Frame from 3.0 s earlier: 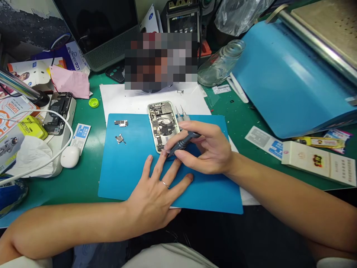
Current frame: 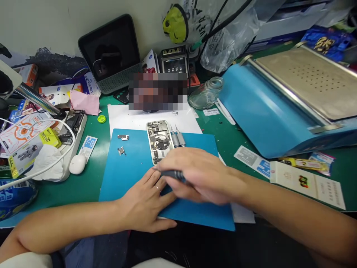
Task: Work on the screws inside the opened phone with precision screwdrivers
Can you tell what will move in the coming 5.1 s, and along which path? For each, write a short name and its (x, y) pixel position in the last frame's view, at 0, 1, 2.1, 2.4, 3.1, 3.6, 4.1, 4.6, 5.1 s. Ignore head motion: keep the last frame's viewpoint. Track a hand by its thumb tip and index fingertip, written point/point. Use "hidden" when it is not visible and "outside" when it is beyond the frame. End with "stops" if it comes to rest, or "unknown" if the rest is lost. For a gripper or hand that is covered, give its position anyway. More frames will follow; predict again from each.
dark gray precision screwdriver: hidden (168, 152) (160, 155) (159, 154) (159, 156) (160, 154) (160, 153) stops

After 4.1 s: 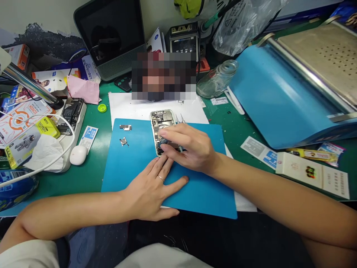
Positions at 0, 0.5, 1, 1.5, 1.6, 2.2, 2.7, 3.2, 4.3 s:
right hand: (162, 144)/(159, 134) (162, 144)/(166, 128) (161, 146)/(163, 131) (161, 144)/(158, 134) (161, 145)/(159, 134) (163, 144)/(160, 133) (160, 147)/(159, 136) (160, 147)/(162, 133) (160, 151)/(162, 135)

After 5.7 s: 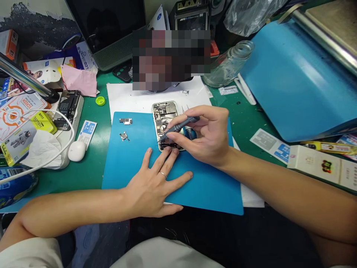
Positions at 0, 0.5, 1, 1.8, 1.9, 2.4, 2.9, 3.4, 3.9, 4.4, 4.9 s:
dark gray precision screwdriver: (180, 127) (189, 122) (207, 94) (207, 92) (214, 97) (199, 119) (195, 124) (194, 127) (196, 124) stops
silver-gray precision screwdriver: (191, 132) (191, 132) (191, 132) (191, 132) (191, 132) (191, 132) (191, 132) (191, 132) (227, 132) (242, 131) (244, 126)
left hand: (182, 208)/(192, 173) (182, 208)/(192, 173) (182, 210)/(192, 173) (177, 208)/(186, 170) (176, 207)/(186, 170) unknown
right hand: (167, 136)/(181, 117) (173, 129)/(197, 104) (192, 99)/(216, 93) (200, 91)/(209, 99) (209, 97)/(216, 106) (198, 120)/(197, 124) (191, 129)/(186, 128) (191, 139)/(192, 138) (218, 132)/(210, 132) (248, 126)/(229, 125) (259, 125)/(230, 112)

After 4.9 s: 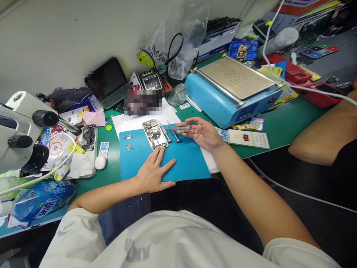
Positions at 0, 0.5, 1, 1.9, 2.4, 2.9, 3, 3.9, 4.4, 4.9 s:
silver-gray precision screwdriver: (184, 128) (183, 128) (186, 139) (159, 135) (158, 136) (156, 137) (156, 137) (153, 139) stops
right hand: (194, 126)/(186, 121) (190, 125)/(189, 116) (195, 129)/(194, 129) (163, 145)/(159, 133) (159, 144)/(155, 136) (159, 144)/(154, 135) (159, 144)/(154, 135) (160, 146)/(152, 138) (160, 148)/(152, 140) (161, 143)/(152, 138)

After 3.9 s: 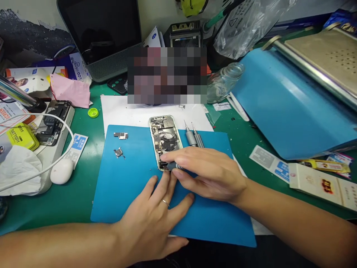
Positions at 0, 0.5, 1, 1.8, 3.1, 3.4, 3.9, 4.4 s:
silver-gray precision screwdriver: (176, 165) (173, 168) (174, 164) (177, 162) (174, 164) (168, 173) (166, 174) (170, 171)
right hand: (174, 172)/(171, 159) (172, 175)/(170, 166) (176, 164)/(168, 157) (171, 166)/(169, 153) (167, 169)/(164, 160) (166, 180)/(173, 185) (165, 180)/(171, 184) (169, 178)/(174, 181)

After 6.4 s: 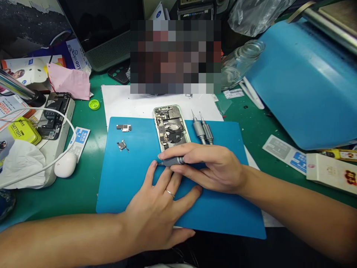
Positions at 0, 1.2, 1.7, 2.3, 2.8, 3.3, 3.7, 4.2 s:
silver-gray precision screwdriver: (174, 161) (181, 155) (182, 155) (197, 146) (212, 142) (235, 137) (241, 114) (223, 110)
left hand: (194, 231)/(200, 184) (194, 231)/(200, 186) (197, 237)/(203, 186) (194, 235)/(203, 187) stops
right hand: (175, 169)/(181, 169) (177, 161)/(181, 164) (177, 161)/(179, 163) (181, 152)/(193, 135) (185, 146)/(197, 126) (219, 131)/(227, 119) (232, 101)/(239, 94) (204, 110)/(203, 104)

